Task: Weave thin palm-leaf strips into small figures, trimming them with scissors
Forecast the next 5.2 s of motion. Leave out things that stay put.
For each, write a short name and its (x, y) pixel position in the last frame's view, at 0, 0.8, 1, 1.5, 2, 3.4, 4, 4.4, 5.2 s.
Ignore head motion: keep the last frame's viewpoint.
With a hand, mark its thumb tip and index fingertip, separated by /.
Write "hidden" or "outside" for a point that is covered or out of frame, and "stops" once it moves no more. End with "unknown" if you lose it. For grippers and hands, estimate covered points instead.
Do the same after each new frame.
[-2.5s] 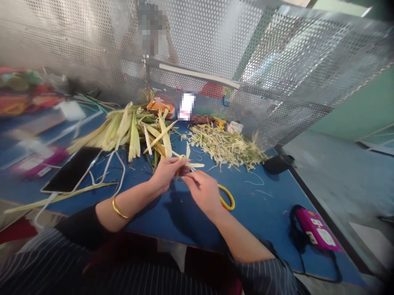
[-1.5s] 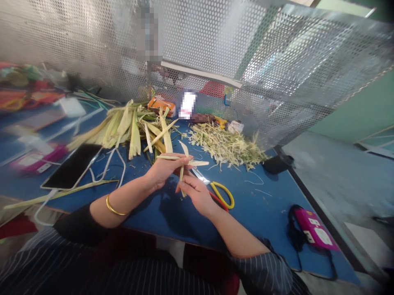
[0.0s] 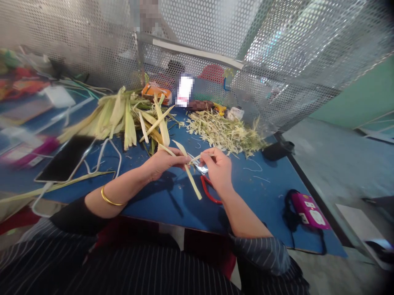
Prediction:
woven palm-leaf strip figure: (186, 161) (191, 162) (191, 163) (192, 164) (188, 158) (193, 172) (194, 173) (193, 177) (190, 164)
left hand: (192, 159)/(191, 163) (196, 164)/(194, 167) (196, 161)/(196, 167) (196, 163)/(195, 168) (192, 158)/(191, 160) (200, 173)/(197, 182) (201, 170)/(195, 181) (200, 177)/(196, 184) (193, 159)/(196, 165)
right hand: (204, 153)/(202, 157) (195, 158)/(193, 161) (195, 158)/(193, 161) (204, 151)/(200, 156) (196, 159)/(196, 164) (194, 161)/(194, 165) (196, 158)/(196, 162) stops

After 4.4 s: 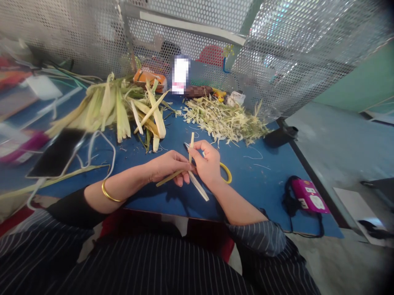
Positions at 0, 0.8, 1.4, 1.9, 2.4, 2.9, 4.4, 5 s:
woven palm-leaf strip figure: (190, 167) (186, 155) (185, 146) (183, 144) (186, 148) (186, 147) (189, 156) (184, 145)
left hand: (197, 168)/(193, 175) (189, 149)/(193, 156) (187, 145)/(191, 150) (186, 146)/(188, 145) (188, 146)/(188, 150) (186, 146)/(187, 153) (195, 158)/(195, 162) (184, 141)/(189, 148)
right hand: (193, 148)/(192, 153) (194, 146)/(193, 153) (216, 137)/(213, 138) (183, 158)/(184, 165) (196, 145)/(195, 147) (200, 143)/(199, 146) (196, 147)/(198, 154) (198, 145)/(194, 145)

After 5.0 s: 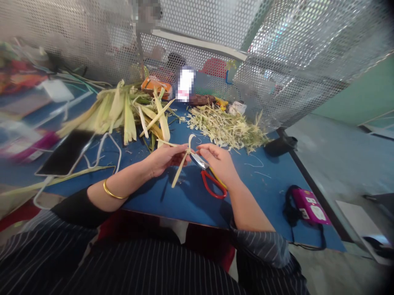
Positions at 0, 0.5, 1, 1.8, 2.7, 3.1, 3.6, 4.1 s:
woven palm-leaf strip figure: (188, 150) (187, 149) (189, 152) (188, 154) (192, 159) (191, 164) (187, 145) (187, 144)
left hand: (189, 146)/(193, 153) (188, 150)/(193, 147) (189, 151)/(193, 153) (189, 151)/(194, 154) (196, 160)/(195, 164) (198, 169)/(196, 173) (190, 148)/(193, 143) (188, 149)/(191, 141)
right hand: (202, 150)/(198, 150) (195, 154)/(190, 152) (193, 156)/(193, 162) (192, 157)/(191, 158) (207, 148)/(205, 154) (194, 154)/(191, 157) (188, 158)/(186, 163) (191, 157)/(190, 163)

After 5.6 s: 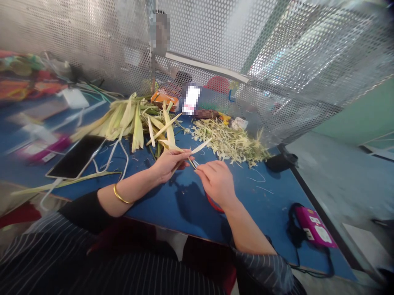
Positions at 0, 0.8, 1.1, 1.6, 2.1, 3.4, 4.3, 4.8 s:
woven palm-leaf strip figure: (188, 154) (194, 169) (195, 163) (192, 163) (197, 165) (195, 169) (194, 161) (193, 160)
left hand: (191, 155)/(192, 154) (197, 166)/(198, 171) (192, 165)/(196, 164) (194, 164)/(197, 161) (197, 165)/(199, 163) (196, 176)/(198, 168) (195, 162)/(194, 160) (197, 162)/(196, 162)
right hand: (199, 171)/(198, 171) (205, 169)/(203, 170) (202, 170)/(198, 170) (189, 176)/(181, 173) (203, 166)/(202, 168) (200, 167)/(199, 169) (202, 167)/(198, 165) (198, 168)/(195, 163)

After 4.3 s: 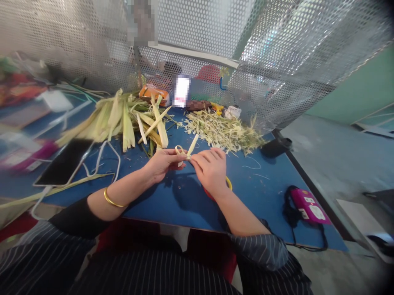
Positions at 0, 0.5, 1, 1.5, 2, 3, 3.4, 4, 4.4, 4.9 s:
woven palm-leaf strip figure: (187, 156) (186, 154) (188, 155) (188, 158) (188, 163) (191, 167) (183, 153) (182, 153) (184, 155) (181, 150)
left hand: (187, 156)/(187, 155) (190, 156)/(188, 156) (191, 159)/(189, 160) (190, 163)/(191, 163) (185, 169)/(188, 174) (195, 174)/(190, 181) (189, 154)/(185, 163) (189, 155)/(184, 163) (189, 157)/(184, 159) (185, 154)/(185, 153)
right hand: (195, 160)/(191, 159) (191, 162)/(188, 158) (205, 151)/(203, 153) (195, 160)/(192, 162) (194, 159)/(188, 159) (195, 160)/(193, 162) (193, 159)/(195, 161) (183, 169)/(177, 169) (188, 169)/(184, 171) (192, 165)/(192, 154)

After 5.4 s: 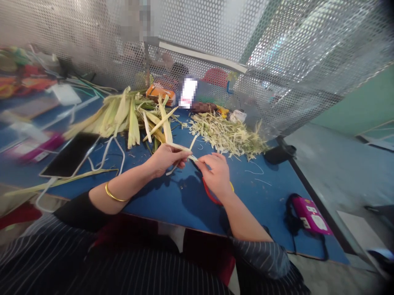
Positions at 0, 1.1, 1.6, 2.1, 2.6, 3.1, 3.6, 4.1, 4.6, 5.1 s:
woven palm-leaf strip figure: (189, 154) (194, 175) (197, 176) (195, 169) (191, 152) (191, 152) (190, 157) (190, 157) (194, 163) (194, 172)
left hand: (193, 154)/(192, 156) (201, 176)/(195, 180) (204, 184)/(190, 188) (200, 172)/(192, 178) (194, 157)/(196, 156) (193, 154)/(194, 150) (196, 159)/(192, 163) (196, 158)/(187, 164) (198, 160)/(195, 171) (200, 171)/(195, 177)
right hand: (197, 161)/(197, 168) (202, 157)/(202, 151) (196, 161)/(199, 167) (199, 159)/(200, 167) (200, 160)/(200, 164) (190, 169)/(190, 178) (196, 163)/(195, 166) (199, 165)/(199, 173) (202, 158)/(202, 165) (205, 156)/(208, 149)

